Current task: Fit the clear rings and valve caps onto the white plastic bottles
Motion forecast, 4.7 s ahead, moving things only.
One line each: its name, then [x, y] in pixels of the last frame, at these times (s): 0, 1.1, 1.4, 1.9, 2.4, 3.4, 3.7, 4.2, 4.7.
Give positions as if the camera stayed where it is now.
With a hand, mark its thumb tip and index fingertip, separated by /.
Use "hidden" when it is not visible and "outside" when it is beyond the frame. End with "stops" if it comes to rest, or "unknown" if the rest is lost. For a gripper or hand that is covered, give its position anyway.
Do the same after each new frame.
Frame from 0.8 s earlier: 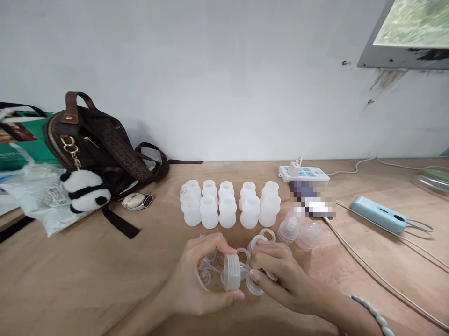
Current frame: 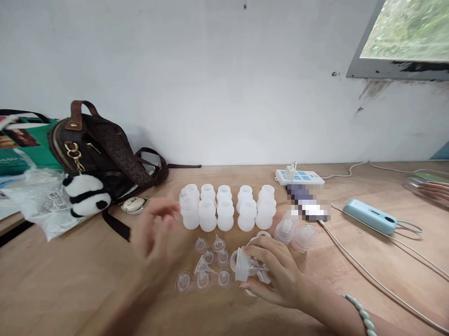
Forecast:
white plastic bottle: [192, 193] [147, 211] [212, 244] [216, 265] [218, 264] [221, 266] [221, 266] [220, 274] [227, 280]
clear screw ring: [243, 265] [243, 253] [248, 245] [241, 259] [242, 256] [243, 260] [244, 261] [245, 268] [248, 277]
clear nipple valve: [255, 267] [256, 256] [260, 248] [251, 259] [253, 255] [254, 257] [255, 259] [256, 267] [257, 274]
left hand: [174, 213]/[180, 203] [147, 202]/[142, 187] [220, 260]/[221, 232] [226, 289]/[230, 242] [232, 278]/[226, 247] [231, 279]/[228, 252] [232, 282]/[229, 252] [233, 290]/[232, 257] [224, 288]/[232, 271]
right hand: [247, 283]/[243, 255] [243, 263]/[243, 242] [250, 257]/[248, 235] [245, 270]/[236, 246] [244, 270]/[240, 239] [243, 272]/[239, 252] [242, 279]/[237, 252] [239, 293]/[240, 261] [237, 269]/[260, 279]

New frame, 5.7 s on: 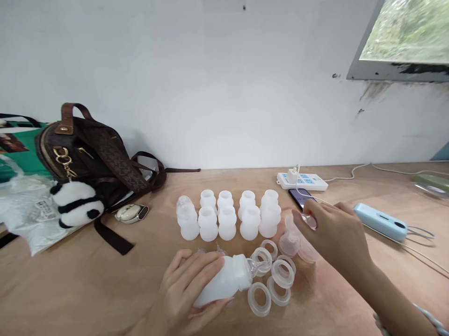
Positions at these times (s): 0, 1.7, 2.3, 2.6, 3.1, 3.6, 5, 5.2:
white plastic bottle: [219, 281] [148, 229] [182, 240] [186, 233] [188, 227] [192, 227] stops
clear screw ring: [242, 272] [150, 210] [181, 229] [185, 223] [185, 215] stops
clear nipple valve: [255, 267] [148, 201] [180, 224] [184, 218] [184, 209] stops
clear dome cap: [295, 222] [148, 204] [180, 225] [184, 219] [184, 210] stops
clear nipple valve: [201, 256] [201, 256] [201, 256] [201, 256] [201, 256] [200, 256] [242, 276] [242, 276]
left hand: [221, 288]/[223, 264] [157, 229]/[150, 206] [187, 242]/[184, 229] [190, 236]/[185, 229] [190, 233]/[174, 225] [202, 261]/[206, 253] [254, 309]/[242, 259] [251, 300]/[242, 257]
right hand: [297, 210]/[307, 225] [277, 274]/[265, 251] [267, 268]/[262, 255] [266, 267]/[260, 255] [265, 259]/[259, 255] [244, 288]/[247, 284] [254, 296]/[248, 279] [253, 294]/[242, 276]

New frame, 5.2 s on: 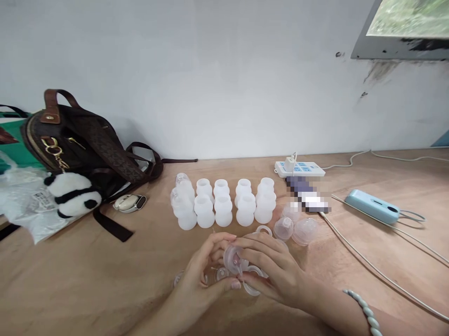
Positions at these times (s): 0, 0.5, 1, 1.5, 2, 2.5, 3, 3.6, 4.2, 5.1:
white plastic bottle: [204, 211] [204, 211] [204, 211] [204, 211] [204, 211] [204, 211] [204, 215] [207, 245] [210, 260] [212, 268]
clear screw ring: [235, 259] [235, 260] [232, 266] [221, 272] [224, 262] [241, 262] [240, 267] [243, 256] [235, 252] [236, 259]
clear nipple valve: [234, 258] [237, 261] [239, 266] [233, 275] [236, 265] [254, 264] [252, 268] [255, 258] [247, 249] [249, 255]
left hand: [243, 279]/[235, 241] [240, 274]/[234, 244] [244, 284]/[235, 258] [231, 297]/[223, 261] [235, 289]/[229, 253] [214, 229]/[221, 211] [201, 222]/[213, 204] [205, 253]/[204, 226] [221, 279]/[226, 241] [225, 280]/[228, 258]
right hand: [244, 273]/[234, 258] [249, 260]/[242, 267] [248, 260]/[244, 267] [247, 270]/[245, 284] [234, 282]/[233, 249] [240, 282]/[238, 252] [237, 289]/[237, 257] [245, 271]/[240, 248] [252, 254]/[231, 252] [238, 264]/[243, 256]

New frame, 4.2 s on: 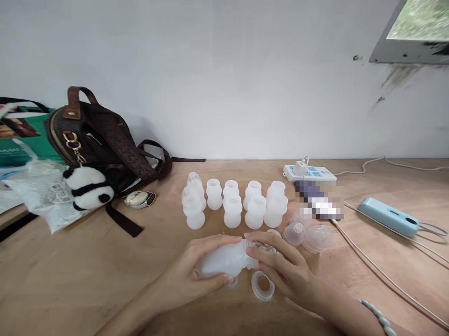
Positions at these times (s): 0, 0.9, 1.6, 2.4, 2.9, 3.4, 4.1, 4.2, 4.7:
white plastic bottle: [222, 260] [224, 269] [224, 268] [222, 265] [232, 264] [220, 263] [210, 255] [212, 255] [227, 273]
clear screw ring: [249, 254] [249, 262] [249, 259] [256, 264] [265, 257] [255, 249] [246, 241] [248, 242] [263, 264]
clear nipple valve: [260, 252] [262, 258] [262, 255] [269, 264] [279, 255] [268, 245] [260, 237] [262, 238] [277, 263]
clear dome cap: hidden hidden hidden hidden hidden hidden [293, 221] [288, 230] [279, 264]
left hand: [233, 280]/[238, 242] [237, 283]/[242, 260] [237, 281]/[241, 258] [222, 270]/[231, 234] [229, 286]/[235, 254] [219, 280]/[220, 253] [209, 266]/[205, 242] [211, 267]/[208, 243] [229, 299]/[227, 263]
right hand: [265, 257]/[245, 254] [251, 267]/[255, 259] [253, 274]/[249, 236] [257, 276]/[252, 250] [264, 260]/[261, 254] [284, 229]/[275, 232] [298, 213]/[302, 221] [293, 219]/[288, 224] [264, 309]/[251, 245]

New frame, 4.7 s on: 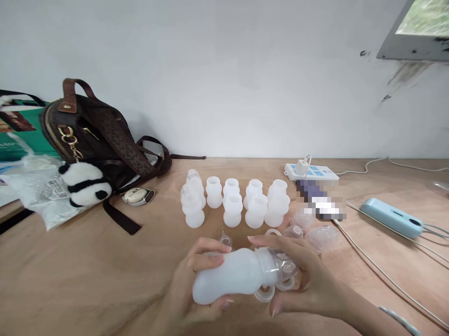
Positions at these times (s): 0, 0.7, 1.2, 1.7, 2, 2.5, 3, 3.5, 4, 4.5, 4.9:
white plastic bottle: [227, 275] [233, 279] [233, 270] [211, 225] [211, 225] [210, 226] [215, 212] stops
clear screw ring: [265, 266] [271, 273] [264, 268] [207, 218] [209, 215] [208, 215] [215, 201] stops
clear nipple valve: [281, 266] [286, 273] [281, 270] [205, 215] [207, 209] [207, 208] [214, 195] stops
clear dome cap: [282, 266] [287, 273] [283, 270] [205, 215] [207, 209] [207, 208] [214, 195] stops
clear screw ring: [268, 249] [268, 249] [268, 249] [268, 249] [268, 249] [268, 249] [268, 249] [264, 249] [268, 251] [252, 251] [247, 252]
clear nipple valve: [225, 241] [225, 241] [225, 241] [225, 241] [225, 241] [225, 241] [225, 241] [226, 241] [244, 250] [249, 251] [249, 252]
left hand: [229, 302]/[227, 264] [233, 311]/[231, 266] [232, 279]/[241, 247] [211, 232]/[211, 209] [211, 230]/[208, 214] [184, 248]/[206, 248] [201, 236]/[221, 232] [223, 239]/[227, 239] [250, 247]/[243, 244] [256, 257]/[247, 239] [250, 261]/[247, 244]
right hand: [265, 313]/[253, 245] [263, 290]/[259, 257] [258, 284]/[257, 246] [275, 258]/[276, 232] [273, 260]/[272, 240] [271, 262]/[266, 249] [273, 239]/[268, 245] [263, 251]/[260, 246] [270, 266]/[269, 238] [254, 261]/[248, 247] [254, 259]/[261, 263]

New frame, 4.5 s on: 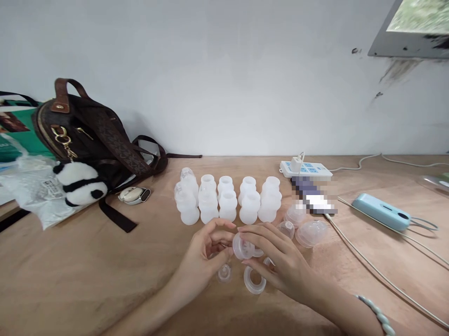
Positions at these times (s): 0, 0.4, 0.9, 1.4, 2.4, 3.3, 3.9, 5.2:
white plastic bottle: [208, 183] [208, 183] [208, 183] [208, 183] hidden [177, 238] [210, 235] [220, 244]
clear screw ring: [243, 245] [236, 247] [240, 259] [233, 265] [254, 253] [249, 257] [249, 246] [249, 243]
clear nipple valve: [239, 245] [240, 246] [247, 260] [246, 264] [267, 255] [263, 257] [262, 248] [263, 244]
left hand: [246, 251]/[238, 234] [241, 255]/[239, 239] [253, 282]/[247, 251] [238, 288]/[232, 259] unknown
right hand: [245, 255]/[238, 242] [244, 253]/[251, 256] [253, 254]/[257, 271] [256, 258]/[266, 276] [254, 260]/[253, 242] [251, 263]/[250, 244] [251, 252]/[248, 234] [273, 253]/[250, 218]

